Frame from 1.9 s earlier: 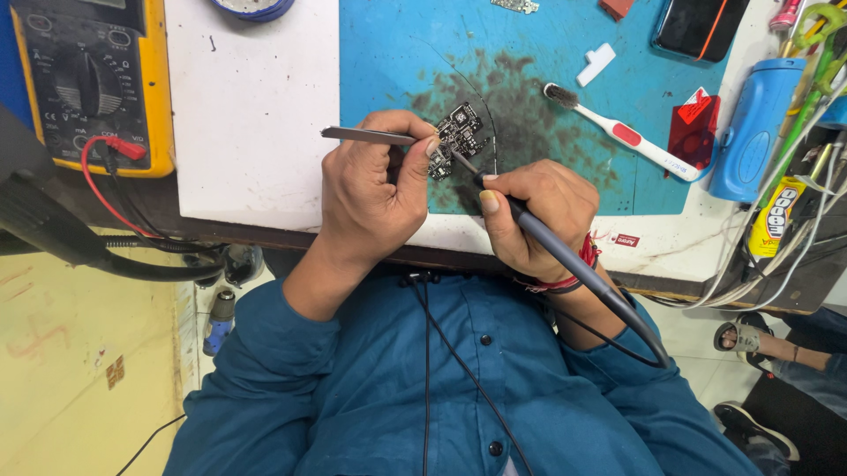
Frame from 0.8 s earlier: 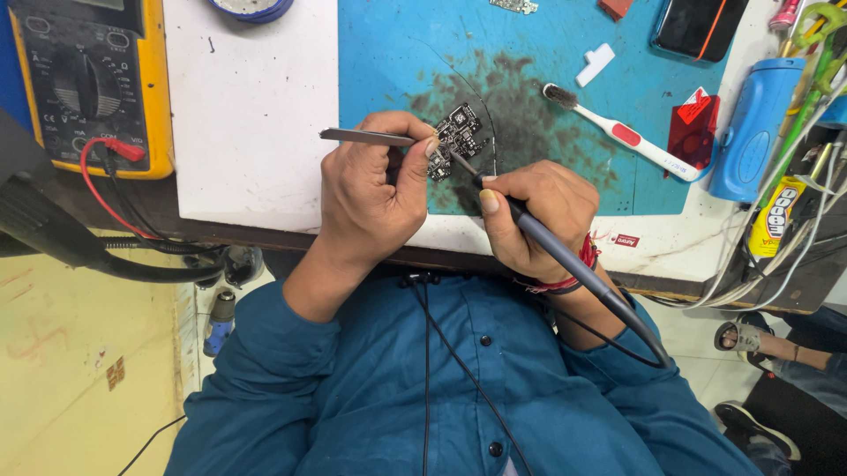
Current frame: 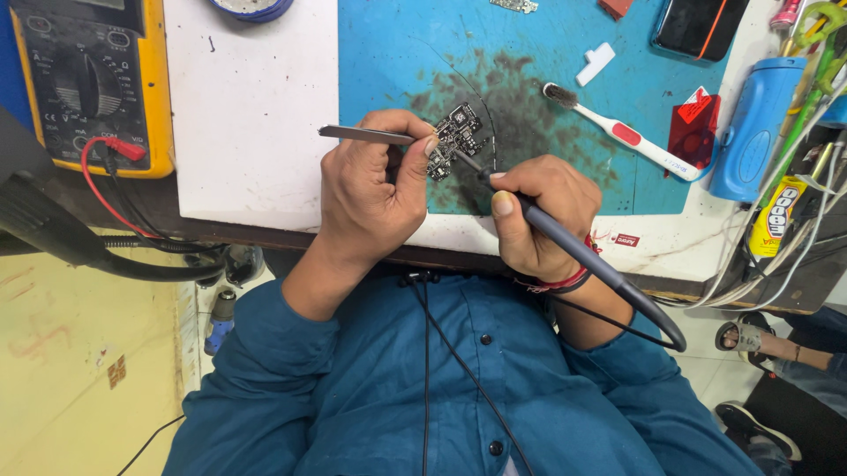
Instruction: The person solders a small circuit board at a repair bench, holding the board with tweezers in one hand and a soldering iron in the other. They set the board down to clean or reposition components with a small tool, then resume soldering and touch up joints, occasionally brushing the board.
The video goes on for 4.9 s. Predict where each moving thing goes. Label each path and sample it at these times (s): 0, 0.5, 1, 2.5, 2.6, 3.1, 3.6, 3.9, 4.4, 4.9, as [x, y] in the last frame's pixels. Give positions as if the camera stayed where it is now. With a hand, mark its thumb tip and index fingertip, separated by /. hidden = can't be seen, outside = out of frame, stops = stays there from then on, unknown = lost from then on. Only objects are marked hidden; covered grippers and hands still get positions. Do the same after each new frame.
grey-blue soldering iron: [556, 231] [546, 234] [546, 235] [545, 235] [548, 232] [548, 232] [543, 233] [543, 233] [539, 234] [533, 237]

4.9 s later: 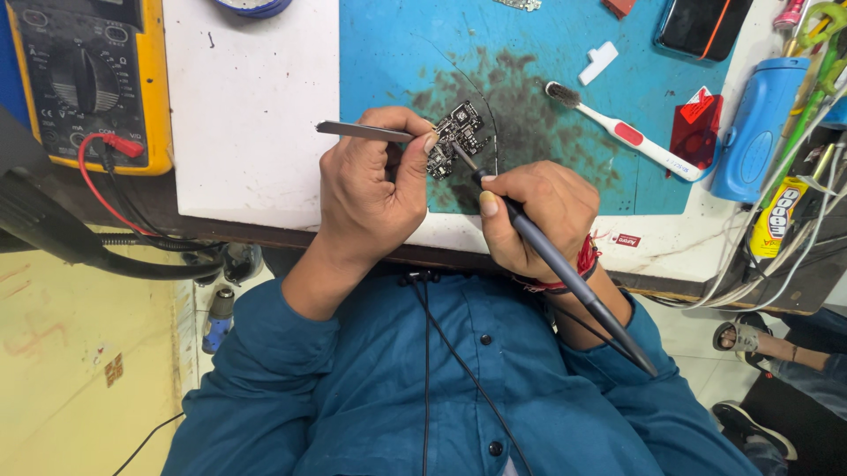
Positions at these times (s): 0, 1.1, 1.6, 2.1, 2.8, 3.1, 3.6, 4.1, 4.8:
grey-blue soldering iron: [535, 237] [533, 236] [534, 234] [536, 232] [532, 235] [536, 234] [541, 233] [584, 205] [478, 170]
metal tweezers: [375, 134] [373, 132] [371, 131] [369, 132] [369, 132] [369, 133] [369, 131] [374, 121] [319, 114]
small black circuit board: [454, 136] [454, 136] [454, 136] [454, 136] [454, 136] [454, 136] [454, 136] [454, 136] [435, 141]
left hand: [430, 131]/[420, 130] [428, 130]/[421, 128] [426, 130]/[419, 127] [424, 128]/[417, 126] [424, 128]/[417, 125] [423, 129]/[416, 126] [424, 129]/[417, 127] [425, 122]/[416, 121] [374, 109]/[358, 94]
right hand: [485, 188]/[497, 187] [481, 190]/[494, 183] [482, 187]/[495, 183] [485, 185]/[495, 179] [483, 190]/[493, 185] [486, 187]/[497, 183] [492, 184]/[500, 182] [548, 137]/[552, 140] [453, 157]/[454, 112]

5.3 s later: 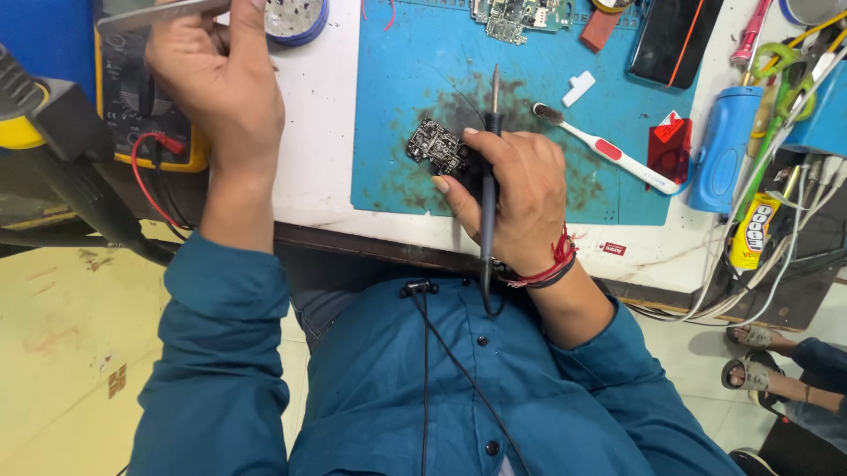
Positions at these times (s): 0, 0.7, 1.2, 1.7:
grey-blue soldering iron: [490, 181] [491, 186] [498, 192] [503, 194]
metal tweezers: [179, 9] [154, 17] [139, 21] hidden
left hand: outside outside/[258, 14] outside/[239, 34] outside/[237, 35]
right hand: [439, 180]/[471, 134] [443, 185]/[471, 141] [452, 179]/[476, 140] [458, 182]/[482, 140]

